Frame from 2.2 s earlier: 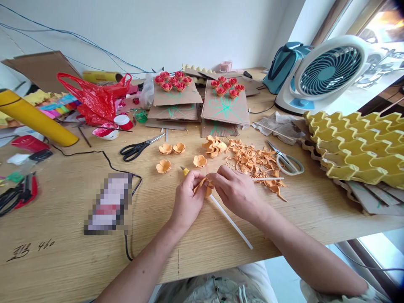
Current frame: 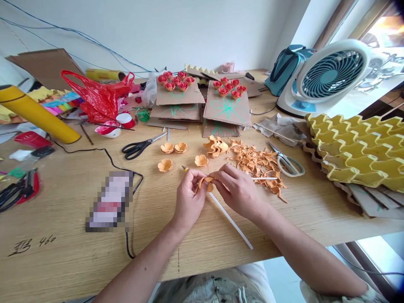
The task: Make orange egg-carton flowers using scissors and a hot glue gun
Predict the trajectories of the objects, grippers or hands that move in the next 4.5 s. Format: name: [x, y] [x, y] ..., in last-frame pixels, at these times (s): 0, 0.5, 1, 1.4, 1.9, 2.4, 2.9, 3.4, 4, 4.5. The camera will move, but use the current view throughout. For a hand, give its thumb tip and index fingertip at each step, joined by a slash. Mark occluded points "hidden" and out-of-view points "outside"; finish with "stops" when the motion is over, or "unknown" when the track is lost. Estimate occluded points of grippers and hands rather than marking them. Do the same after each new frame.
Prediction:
orange egg-carton flower: [206, 184] [202, 177] [190, 165] [170, 163] [176, 184] [186, 197] [185, 196] [170, 186] [181, 177] [188, 182]
yellow hot glue gun: [187, 170] [187, 170] [187, 170] [187, 170] [187, 170] [187, 170] [189, 186] [214, 167] [207, 165] [212, 167]
left hand: [209, 180]/[206, 181] [209, 181]/[209, 169] [199, 173]/[191, 156] [181, 167]/[171, 154] [184, 189]/[177, 173] [188, 203]/[185, 192] [184, 201]/[183, 191] [182, 192]/[174, 181] [189, 182]/[188, 168] [195, 189]/[191, 175]
right hand: [214, 179]/[212, 182] [225, 172]/[223, 176] [230, 174]/[230, 179] [224, 174]/[222, 177] [207, 195]/[205, 196] [201, 217]/[194, 215] [187, 214]/[185, 200] [213, 176]/[203, 172] [212, 170]/[202, 175] [202, 177]/[205, 177]

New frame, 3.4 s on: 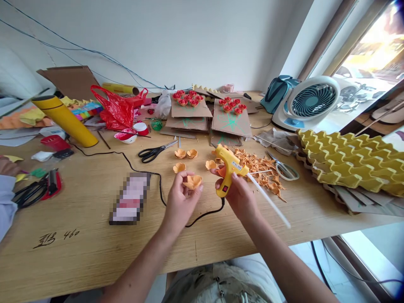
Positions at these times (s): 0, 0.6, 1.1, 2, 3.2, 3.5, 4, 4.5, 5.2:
orange egg-carton flower: [193, 182] [197, 177] [204, 181] [211, 185] [210, 192] [210, 192] [210, 191] [209, 192] [209, 194]
yellow hot glue gun: [230, 166] [225, 168] [229, 171] [226, 173] [222, 184] [219, 186] [219, 183] [218, 184] [216, 189]
left hand: [203, 186]/[195, 178] [204, 181]/[201, 170] [211, 186]/[205, 176] [209, 184]/[212, 182] [205, 194]/[207, 190] stops
right hand: [230, 172]/[219, 171] [227, 169]/[216, 175] [218, 176]/[218, 177] [213, 178]/[216, 181] [219, 194]/[220, 190] [219, 194]/[218, 189] [215, 191]/[218, 188] [211, 191]/[217, 189] [215, 194]/[215, 191]

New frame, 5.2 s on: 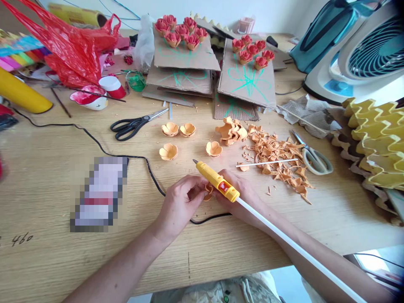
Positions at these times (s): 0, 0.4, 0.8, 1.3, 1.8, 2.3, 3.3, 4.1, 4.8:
orange egg-carton flower: [208, 191] [209, 193] [210, 193] [210, 193] [210, 191] [210, 190] [203, 178] stops
yellow hot glue gun: [218, 183] [219, 183] [219, 183] [218, 183] [216, 183] [219, 180] [248, 197] [239, 198] [238, 199]
left hand: [204, 191]/[208, 187] [203, 192]/[207, 189] [203, 192]/[207, 191] [203, 192]/[208, 194] [209, 196]/[208, 191] [209, 193]/[213, 190] [196, 187]/[204, 184] [195, 186]/[202, 183] [195, 186]/[201, 183]
right hand: [217, 192]/[218, 190] [215, 192]/[219, 190] [217, 192]/[220, 191] [217, 193]/[219, 190] [214, 193]/[218, 190] [216, 190]/[219, 188] [237, 209]/[237, 212] [225, 207]/[238, 210] [223, 206]/[238, 209]

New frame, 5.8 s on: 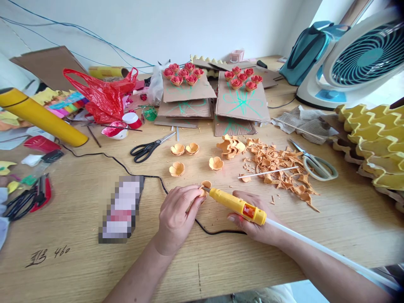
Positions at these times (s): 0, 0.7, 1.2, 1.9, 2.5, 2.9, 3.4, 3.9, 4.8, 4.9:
orange egg-carton flower: [205, 188] [205, 188] [205, 187] [205, 187] [205, 187] [203, 186] [202, 188] [244, 233] [229, 227] [231, 230]
yellow hot glue gun: [239, 207] [239, 206] [238, 205] [238, 204] [239, 202] [242, 197] [246, 190] [240, 185] [200, 181] [200, 184]
left hand: [200, 197]/[204, 193] [201, 197]/[204, 194] [201, 197]/[204, 193] [201, 197]/[204, 193] [200, 196]/[203, 192] [200, 194]/[202, 193] [200, 195]/[200, 191] [240, 242]/[238, 235] [225, 235]/[221, 225] [228, 238]/[224, 228]
right hand: [228, 213]/[241, 217] [227, 214]/[241, 217] [226, 213]/[241, 216] [226, 212]/[241, 216] [226, 210]/[241, 216] [231, 205]/[229, 209] [239, 198]/[228, 198] [241, 190]/[222, 187] [267, 184]/[264, 183] [267, 183]/[263, 182]

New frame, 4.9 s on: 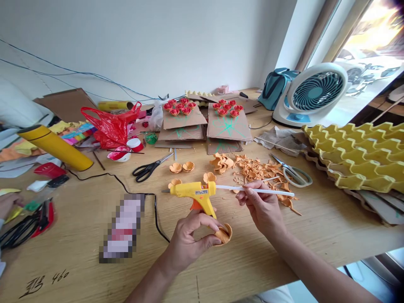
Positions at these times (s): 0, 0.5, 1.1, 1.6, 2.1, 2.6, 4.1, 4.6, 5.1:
orange egg-carton flower: [223, 234] [228, 243] [233, 257] [238, 261] [235, 245] [197, 200] stops
yellow hot glue gun: [196, 194] [199, 202] [202, 208] [208, 209] [227, 193] [233, 192] [227, 206] stops
left hand: [221, 241]/[217, 232] [229, 252]/[224, 244] [233, 265]/[229, 260] [236, 269]/[234, 263] [231, 249]/[230, 245] [195, 206]/[194, 204] stops
right hand: [246, 189]/[245, 189] [242, 186]/[241, 191] [242, 185]/[242, 194] [228, 217]/[213, 212] [233, 195]/[217, 204] [234, 197]/[225, 204] [225, 215]/[224, 218] [224, 215]/[225, 222] [224, 216]/[224, 222]

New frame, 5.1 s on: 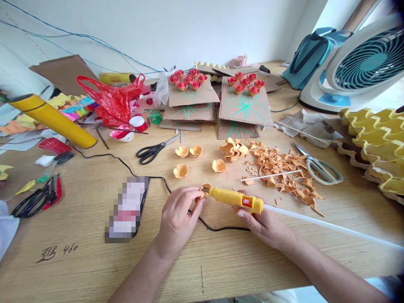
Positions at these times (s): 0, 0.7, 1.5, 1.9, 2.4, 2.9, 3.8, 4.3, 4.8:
orange egg-carton flower: [205, 190] [205, 190] [204, 189] [202, 191] [215, 198] [217, 200] [218, 201] [217, 200] [224, 219]
yellow hot glue gun: [237, 200] [237, 200] [237, 202] [248, 193] [248, 184] [243, 188] [254, 181] [261, 178] [259, 184]
left hand: [200, 197]/[204, 196] [200, 198]/[204, 197] [199, 197]/[203, 196] [201, 196]/[199, 189] [211, 203]/[214, 200] [216, 204]/[218, 203] [217, 206]/[219, 203] [216, 205]/[218, 203] [225, 220]/[221, 218]
right hand: [235, 211]/[233, 216] [235, 211]/[234, 216] [235, 212]/[236, 215] [241, 204]/[238, 212] [233, 193]/[236, 195] [225, 198]/[233, 203] [232, 198]/[242, 192] [239, 189]/[247, 186] [234, 196]/[244, 194]

